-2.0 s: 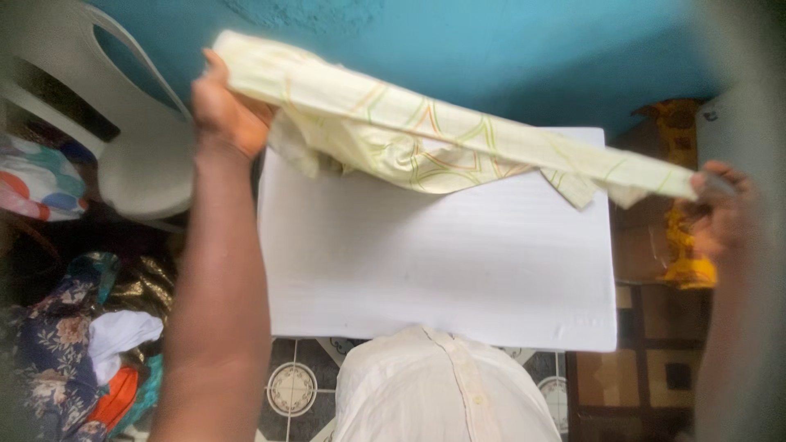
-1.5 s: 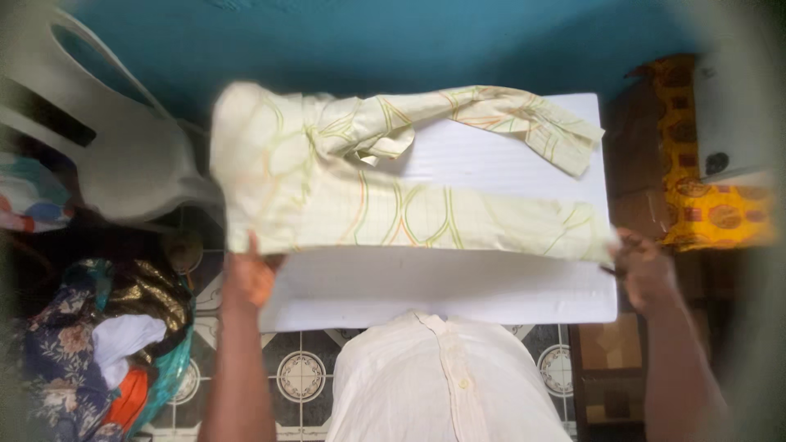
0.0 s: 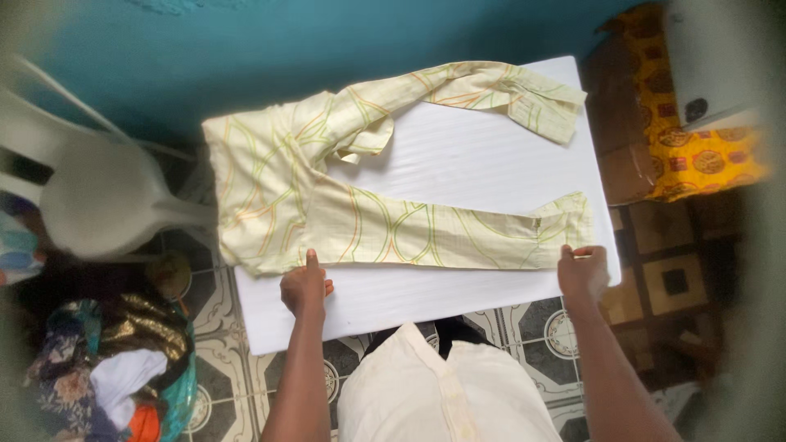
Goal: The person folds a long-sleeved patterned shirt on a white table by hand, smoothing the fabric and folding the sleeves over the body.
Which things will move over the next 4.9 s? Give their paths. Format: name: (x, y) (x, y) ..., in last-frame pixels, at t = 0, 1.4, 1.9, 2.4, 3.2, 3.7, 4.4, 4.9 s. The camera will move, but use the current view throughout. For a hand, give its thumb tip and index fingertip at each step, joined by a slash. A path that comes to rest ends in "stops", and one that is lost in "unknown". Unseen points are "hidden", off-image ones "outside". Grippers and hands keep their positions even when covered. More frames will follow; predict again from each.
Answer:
pale yellow patterned long-sleeved shirt: (325, 184) (326, 175) (326, 166) (330, 178) (333, 180) (334, 98) (332, 171) (330, 157)
left hand: (312, 250)/(320, 274) (375, 216)/(366, 206) (359, 233)/(346, 189) (278, 260)/(282, 276) (286, 243)/(291, 250) (187, 89)/(202, 79) (285, 265)/(284, 266) (374, 207)/(361, 175)
right hand: (564, 253)/(576, 257) (435, 247)/(452, 209) (520, 229)/(549, 195) (595, 242)/(583, 263) (592, 247)/(592, 249) (635, 127)/(638, 123) (618, 228)/(629, 229) (388, 229)/(400, 187)

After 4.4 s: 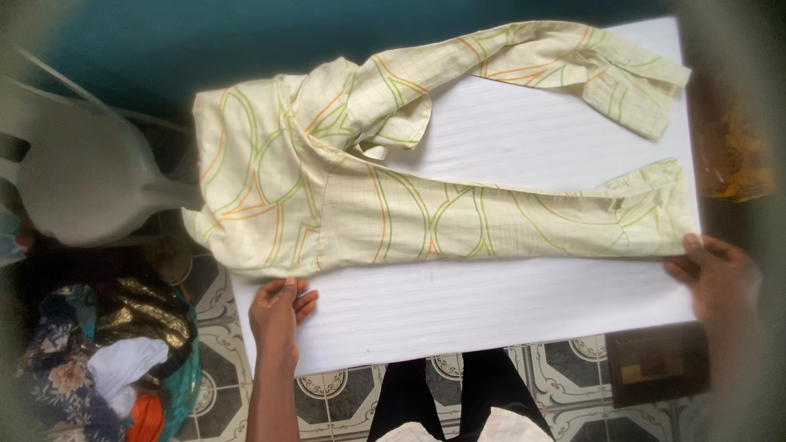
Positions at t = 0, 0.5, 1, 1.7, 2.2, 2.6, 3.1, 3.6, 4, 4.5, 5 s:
pale yellow patterned long-sleeved shirt: (344, 172) (342, 158) (339, 144) (337, 139) (344, 152) (345, 155) (344, 148) (353, 139) (343, 125) stops
left hand: (290, 283)/(290, 282) (395, 219)/(380, 181) (391, 182)/(376, 164) (361, 171)/(344, 165) (314, 232)/(315, 241) (332, 236)/(316, 233) (426, 214)/(401, 165) (431, 205)/(408, 156) (439, 198)/(416, 148) (428, 204)/(409, 157) (429, 172)/(423, 154)
right hand: (688, 244)/(699, 246) (411, 244)/(426, 193) (414, 227)/(428, 182) (440, 229)/(455, 185) (515, 219)/(561, 182) (464, 220)/(503, 180) (551, 223)/(589, 179) (708, 209)/(701, 211) (720, 218)/(722, 208) (674, 217)/(705, 186) (683, 235)/(706, 191)

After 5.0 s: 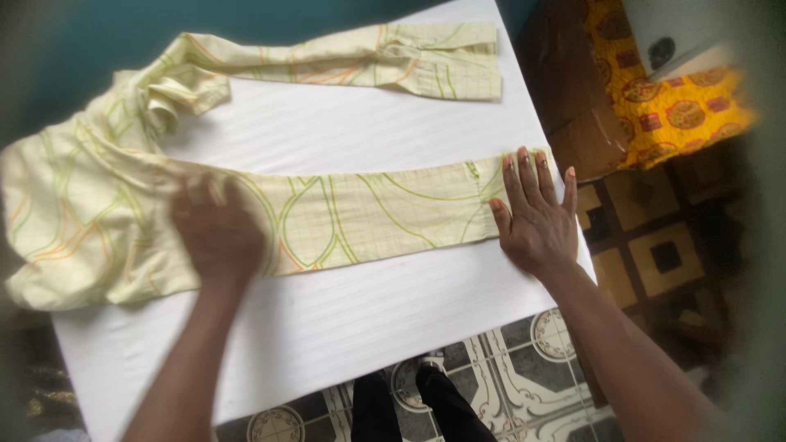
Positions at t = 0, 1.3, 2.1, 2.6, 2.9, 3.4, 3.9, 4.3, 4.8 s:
pale yellow patterned long-sleeved shirt: (172, 172) (167, 187) (167, 187) (167, 187) (167, 187) (167, 187) (160, 190) (177, 188) (168, 184)
left hand: (238, 195)/(227, 178) (429, 226)/(404, 178) (443, 224)/(411, 173) (445, 224)/(413, 175) (426, 232)/(405, 178) (210, 224)/(171, 171) (202, 225)/(184, 187) (268, 255)/(242, 209) (149, 259)/(140, 222)
right hand: (494, 202)/(507, 158) (462, 216)/(478, 167) (493, 175)/(520, 129) (450, 200)/(463, 153) (440, 202)/(458, 152) (427, 200)/(447, 149) (417, 200)/(443, 152) (303, 251)/(322, 196) (379, 209)/(408, 158)

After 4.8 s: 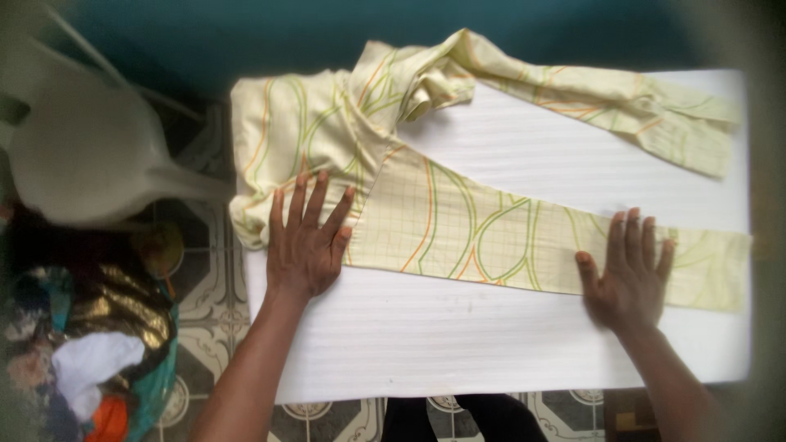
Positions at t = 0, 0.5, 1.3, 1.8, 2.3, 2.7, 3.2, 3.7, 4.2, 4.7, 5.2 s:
pale yellow patterned long-sleeved shirt: (387, 160) (403, 165) (469, 223) (536, 240) (562, 283) (536, 247) (523, 243) (526, 173) (471, 267) (516, 263) (474, 284)
left hand: (349, 228)/(351, 188) (363, 234)/(360, 188) (375, 315)/(329, 329) (418, 300)/(404, 299) (503, 425)/(488, 376) (537, 380)/(527, 360) (443, 304)/(457, 269) (241, 177)/(219, 160) outside/(518, 441) (421, 357)/(422, 324) (382, 374)/(370, 356)
right hand: (581, 256)/(623, 213) (595, 263)/(637, 220) (714, 318)/(698, 314) (659, 322)/(654, 306) (527, 405)/(540, 393) (507, 389)/(518, 334) (568, 370)/(547, 338) outside (492, 295)/(482, 294) (670, 311)/(648, 283) (594, 392)/(591, 370)

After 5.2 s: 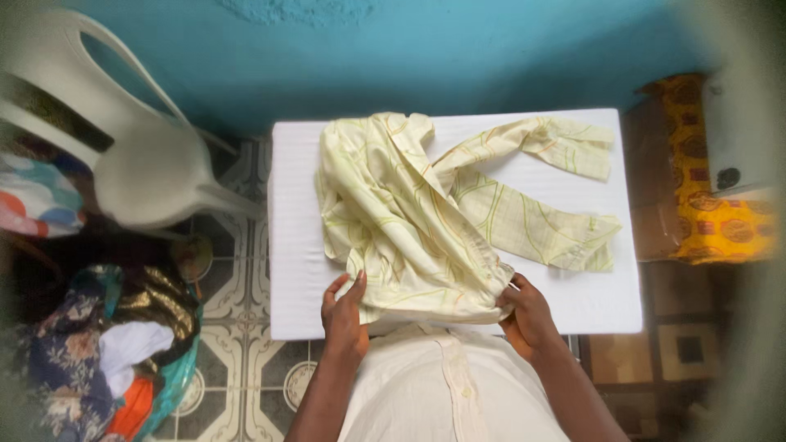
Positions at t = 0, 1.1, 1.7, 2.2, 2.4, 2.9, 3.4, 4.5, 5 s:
pale yellow patterned long-sleeved shirt: (424, 221) (422, 201) (420, 194) (416, 196) (420, 200) (411, 242) (422, 239) (398, 247) (396, 246)
left hand: (360, 274)/(354, 275) (412, 246)/(428, 264) (409, 259)/(431, 272) (412, 255)/(426, 262) (394, 254)/(400, 238) (376, 300)/(394, 280) (361, 324)/(377, 298) (326, 329)/(333, 300) (339, 349)/(346, 322)
right hand: (503, 292)/(503, 280) (432, 277)/(423, 255) (428, 283)/(423, 266) (418, 299)/(411, 286) (432, 283)/(424, 270) (426, 239)/(405, 224) (460, 234)/(431, 217) (416, 196)/(406, 170) (421, 283)/(402, 272)

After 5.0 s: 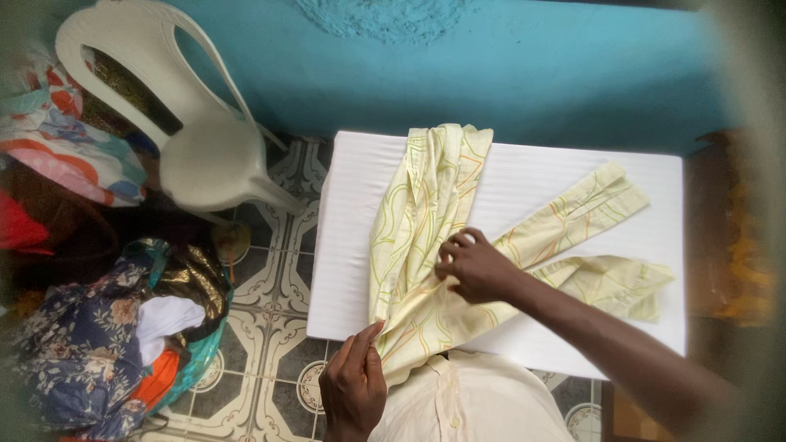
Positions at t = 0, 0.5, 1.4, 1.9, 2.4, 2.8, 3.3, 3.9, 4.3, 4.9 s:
pale yellow patterned long-sleeved shirt: (436, 252) (451, 249) (463, 264) (450, 269) (464, 268) (459, 267) (549, 233) (522, 263) (508, 225) (486, 219)
left hand: (369, 348)/(377, 322) (359, 358)/(368, 332) (367, 389)/(380, 365) (352, 385)/(364, 366) (358, 377)/(366, 361) (354, 369)/(358, 355) (323, 320)/(323, 304) (272, 163)/(289, 163) (363, 28)/(369, 32) (503, 301)/(492, 310)
right hand: (455, 293)/(436, 279) (505, 224)/(502, 213) (414, 208)/(436, 204) (454, 167)/(442, 167) (514, 181)/(519, 187) (497, 202)/(528, 206) (718, 138)/(719, 136) (775, 288)/(780, 286) (678, 349)/(687, 350) (528, 331)/(524, 335)

